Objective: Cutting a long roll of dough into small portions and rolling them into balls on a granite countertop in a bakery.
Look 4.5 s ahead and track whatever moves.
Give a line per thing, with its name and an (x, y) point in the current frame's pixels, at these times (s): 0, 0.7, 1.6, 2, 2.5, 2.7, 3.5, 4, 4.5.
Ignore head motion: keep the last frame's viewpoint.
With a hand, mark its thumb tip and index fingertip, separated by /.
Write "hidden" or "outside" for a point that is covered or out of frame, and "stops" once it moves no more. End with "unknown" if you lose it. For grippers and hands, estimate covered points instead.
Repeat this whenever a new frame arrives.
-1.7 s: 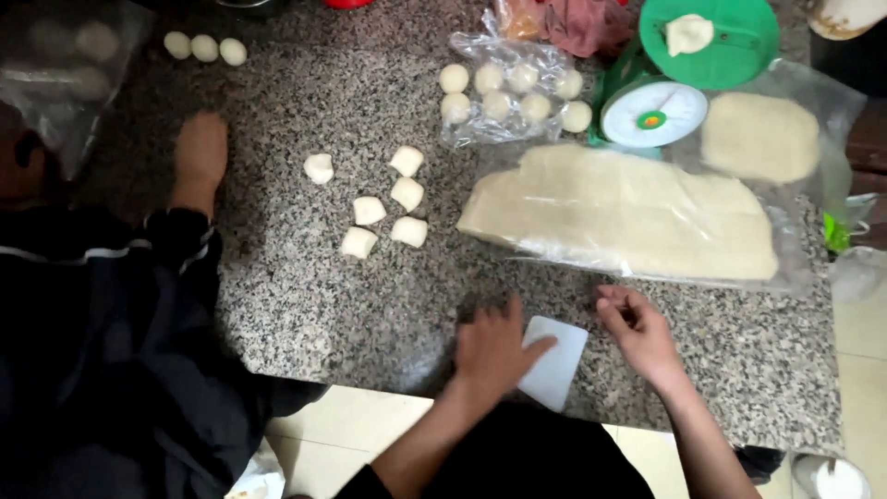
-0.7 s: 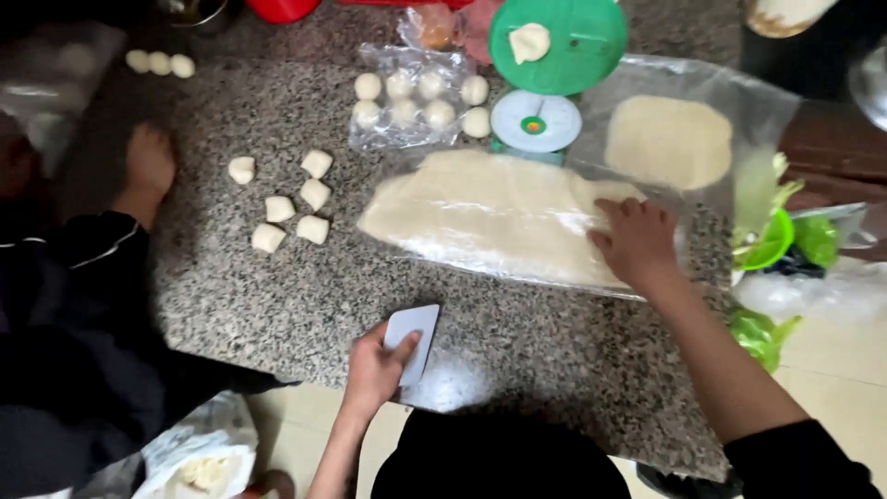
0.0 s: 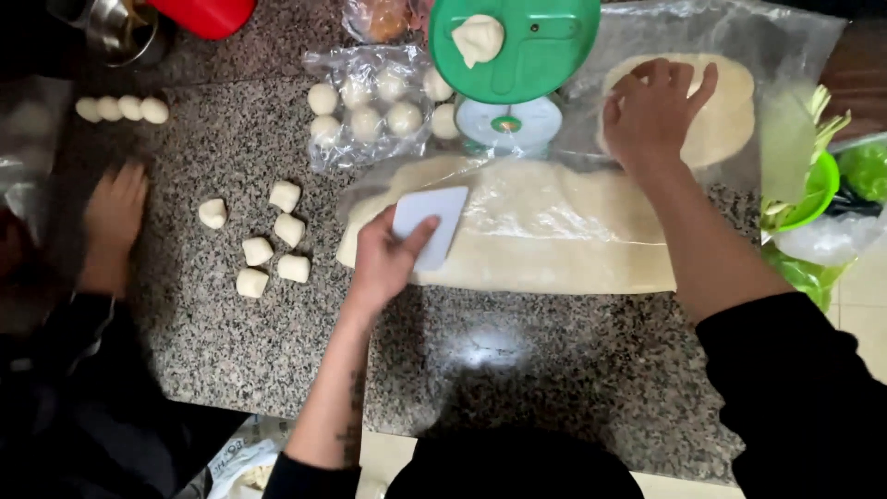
white plastic dough scraper: (431, 226) (572, 222) (709, 252) (695, 256) (681, 267) (705, 244) (606, 235) (544, 229) (501, 271)
long dough strip: hidden hidden hidden hidden hidden (590, 282) (586, 280) (517, 273) (502, 280)
left hand: (434, 220)/(431, 205) (559, 225)/(568, 198) (671, 260)/(710, 236) (651, 271)/(683, 252) (649, 275)/(684, 261) (677, 252)/(701, 231) (551, 280)/(584, 264) (515, 247)/(538, 229) (471, 271)/(512, 263)
right hand: (613, 98)/(617, 101) (644, 297)/(697, 285) (642, 269)/(679, 263) (638, 270)/(671, 272) (634, 274)/(667, 268) (629, 291)/(667, 294) (567, 265)/(604, 279) (530, 298)/(580, 284) (484, 266)/(516, 279)

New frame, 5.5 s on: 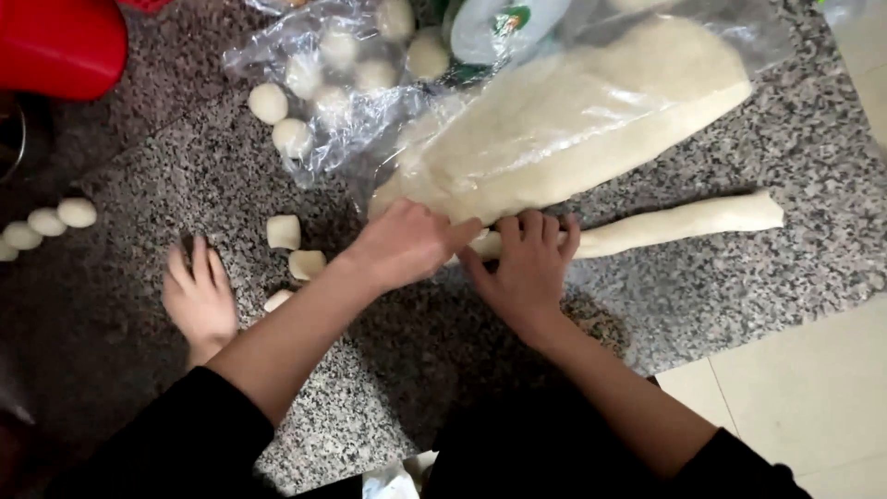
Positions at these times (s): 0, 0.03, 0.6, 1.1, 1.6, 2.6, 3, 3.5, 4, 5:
white plastic dough scraper: (481, 233) (482, 234) (479, 220) (426, 248) (363, 324) (377, 419) stops
clear plastic sheet: (547, 104) (547, 104) (547, 104) (547, 104) (547, 104) (547, 104) (547, 104) (529, 111) (538, 92) (569, 208)
long dough strip: (575, 244) (580, 243) (582, 256) (590, 250) (572, 262) (569, 258) (565, 252) (607, 262) stops
left hand: (450, 248)/(464, 236) (451, 249)/(469, 237) (468, 228)/(479, 201) (408, 251)/(414, 243) (368, 317)/(348, 303) (497, 300)/(468, 256) (515, 308)/(477, 299) (403, 223)/(345, 205) (388, 187)/(383, 166) (403, 335)/(406, 322)
right hand: (462, 250)/(502, 241) (462, 249)/(502, 242) (462, 297)/(491, 266) (425, 300)/(436, 248) (544, 329)/(541, 292) (645, 280)/(620, 241) (669, 240)/(646, 214) (749, 77)/(769, 46) (766, 6)/(769, 10) (835, 175)/(830, 173)

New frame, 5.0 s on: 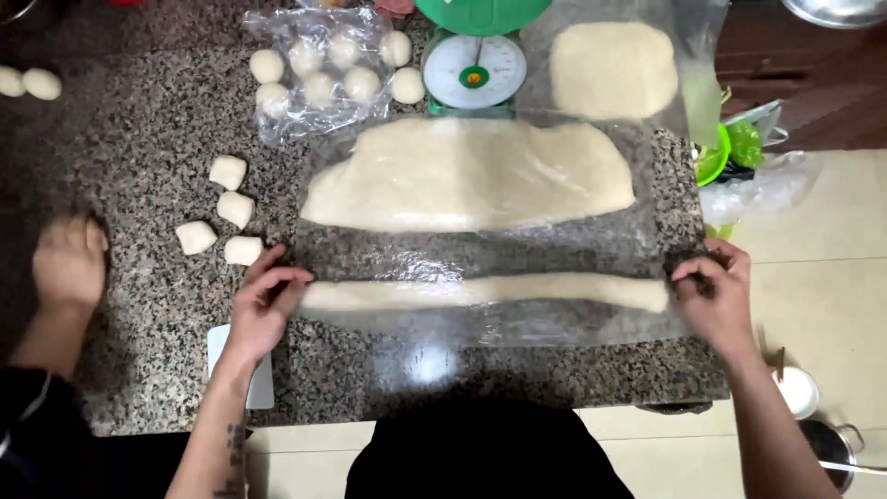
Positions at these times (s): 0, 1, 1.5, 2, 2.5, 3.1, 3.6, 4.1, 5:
white plastic dough scraper: (238, 366) (238, 366) (238, 366) (238, 366) (238, 366) (238, 366) (238, 366) (273, 325) (342, 293)
clear plastic sheet: (485, 243) (500, 243) (508, 234) (488, 239) (473, 146) (477, 169) (467, 181) stops
long dough strip: (485, 291) (485, 291) (485, 291) (485, 291) (485, 291) (485, 291) (485, 291) (498, 281) (519, 278)
left hand: (298, 288)/(306, 277) (334, 313)/(344, 329) (343, 295)/(334, 330) (325, 304)/(330, 329) (287, 132)/(326, 119) (414, 186)/(411, 144) (274, 268)/(219, 254) (289, 346)/(271, 333) (353, 332)/(342, 306)
right hand: (682, 281)/(678, 277) (648, 253)/(648, 266) (651, 236)/(638, 258) (668, 282)/(670, 299) (662, 108)/(626, 103) (544, 165)/(560, 114) (548, 147)/(567, 96) (354, 312)/(343, 268) (359, 305)/(360, 289)

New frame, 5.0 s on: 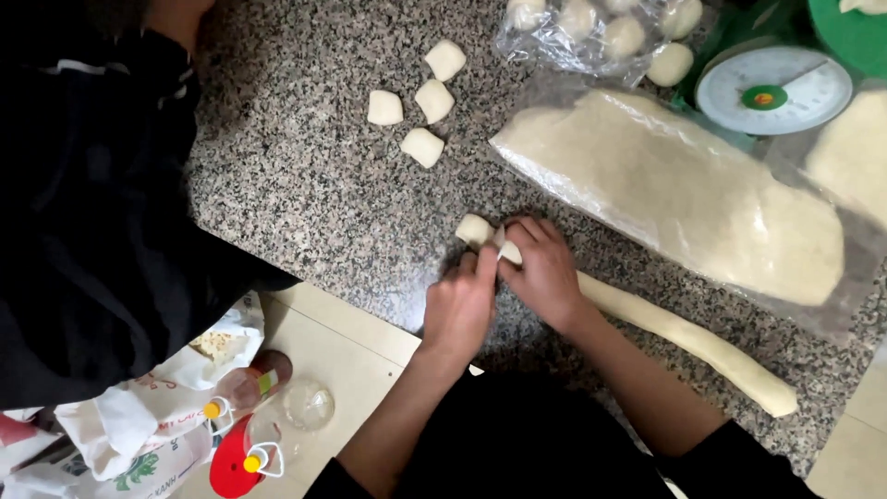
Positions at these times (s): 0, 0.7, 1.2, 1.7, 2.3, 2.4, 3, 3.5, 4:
white plastic dough scraper: (499, 247) (469, 282) (463, 266) (483, 248) (477, 232) (471, 263) (452, 272) (449, 262) (458, 264)
folded dough lump: outside outside outside (700, 100) (549, 188) (516, 219) (520, 208) outside hidden
small dough piece: (474, 230) (474, 230) (774, 106) (847, 72) outside outside outside outside outside
left hand: (485, 284)/(489, 256) (453, 313)/(465, 283) (448, 297)/(448, 267) (478, 271)/(473, 248) (481, 272)/(498, 240) (451, 294)/(469, 261) (436, 305)/(444, 270) (431, 292)/(437, 260) (433, 301)/(444, 259)
right hand: (496, 260)/(506, 248) (471, 254)/(485, 219) (739, 124)/(783, 88) unknown

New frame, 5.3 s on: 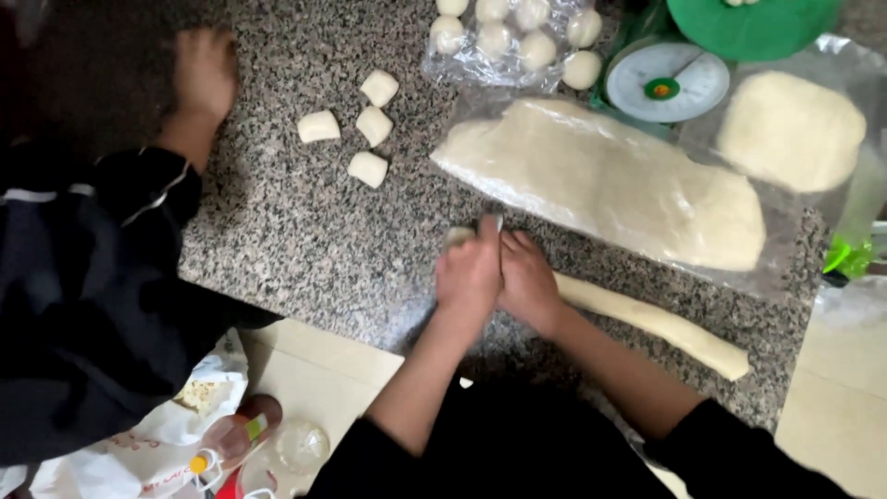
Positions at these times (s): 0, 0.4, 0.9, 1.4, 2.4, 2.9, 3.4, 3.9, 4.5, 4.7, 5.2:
white plastic dough scraper: (498, 225) (446, 286) (446, 269) (453, 261) (443, 274) (419, 306) (401, 289) (465, 248) (526, 224) (483, 300) (470, 278)
folded dough lump: (741, 3) (741, 3) (741, 3) (685, 7) (517, 208) (447, 219) (327, 179) stops
small dough piece: (457, 237) (456, 245) (780, 18) stops
small dough piece: hidden hidden hidden hidden hidden hidden hidden hidden (485, 247) (485, 247) (645, 47)
left hand: (493, 268)/(490, 234) (435, 322)/(434, 289) (429, 302)/(433, 267) (424, 283)/(452, 261) (420, 278)/(441, 264) (398, 318)/(409, 303) (405, 316)/(396, 295) (468, 284)/(461, 250) (518, 268)/(515, 241) (467, 328)/(474, 296) (448, 314)/(458, 280)
right hand: (483, 273)/(488, 264) (449, 262)/(455, 230) (750, 25)/outside outside (508, 203)/(509, 185) (433, 231)/(439, 202) (378, 216)/(388, 174) (501, 284)/(507, 257) (508, 283)/(507, 254) (491, 276)/(497, 240) (616, 74)/(643, 16)

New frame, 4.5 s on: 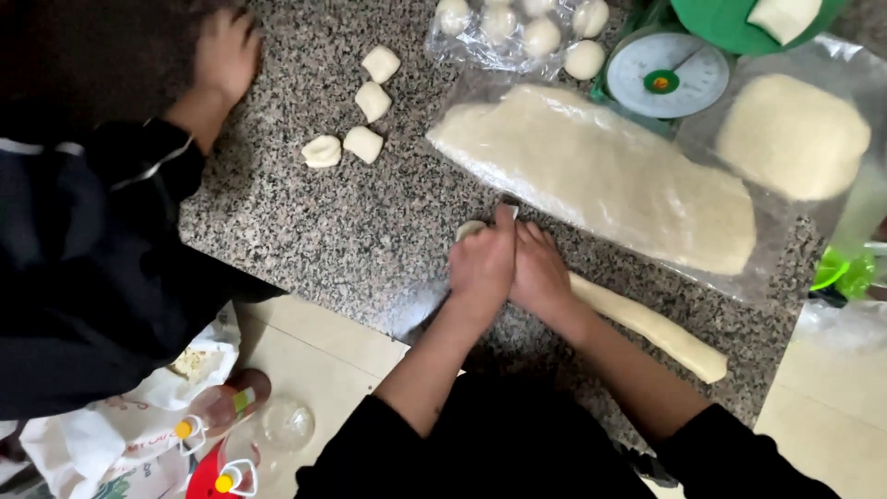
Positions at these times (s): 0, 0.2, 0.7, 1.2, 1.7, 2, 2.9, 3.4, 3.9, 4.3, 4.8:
white plastic dough scraper: (514, 213) (466, 287) (455, 265) (487, 252) (467, 256) (413, 285) (412, 280) (483, 248) (538, 257) (466, 283) (464, 272)
long dough strip: (619, 309) (619, 310) (596, 307) (596, 307) (596, 307) (596, 307) (596, 307) (617, 315) (635, 326) stops
small dough piece: (784, 15) (784, 15) (784, 15) (741, 54) (522, 189) (469, 243) (321, 114) stops
small dough piece: (470, 230) (470, 230) (636, 37) hidden hidden hidden outside stops
small dough piece: hidden hidden hidden hidden hidden hidden hidden hidden (497, 259) (491, 257) outside
left hand: (502, 257)/(502, 230) (447, 313)/(457, 282) (430, 298)/(443, 265) (466, 265)/(485, 250) (450, 268)/(469, 257) (393, 304)/(405, 289) (406, 305)/(403, 286) (477, 281)/(475, 252) (525, 288)/(526, 263) (444, 309)/(455, 287) (438, 299)/(449, 269)
right hand: (494, 273)/(495, 244) (477, 264)/(485, 229) (610, 64)/(638, 5) (718, 42)/(771, 69) (521, 192)/(518, 171) (463, 248)/(468, 228) (456, 193)/(472, 147) (516, 286)/(519, 264) (522, 289)/(523, 279) (486, 277)/(487, 245) (738, 2)/outside

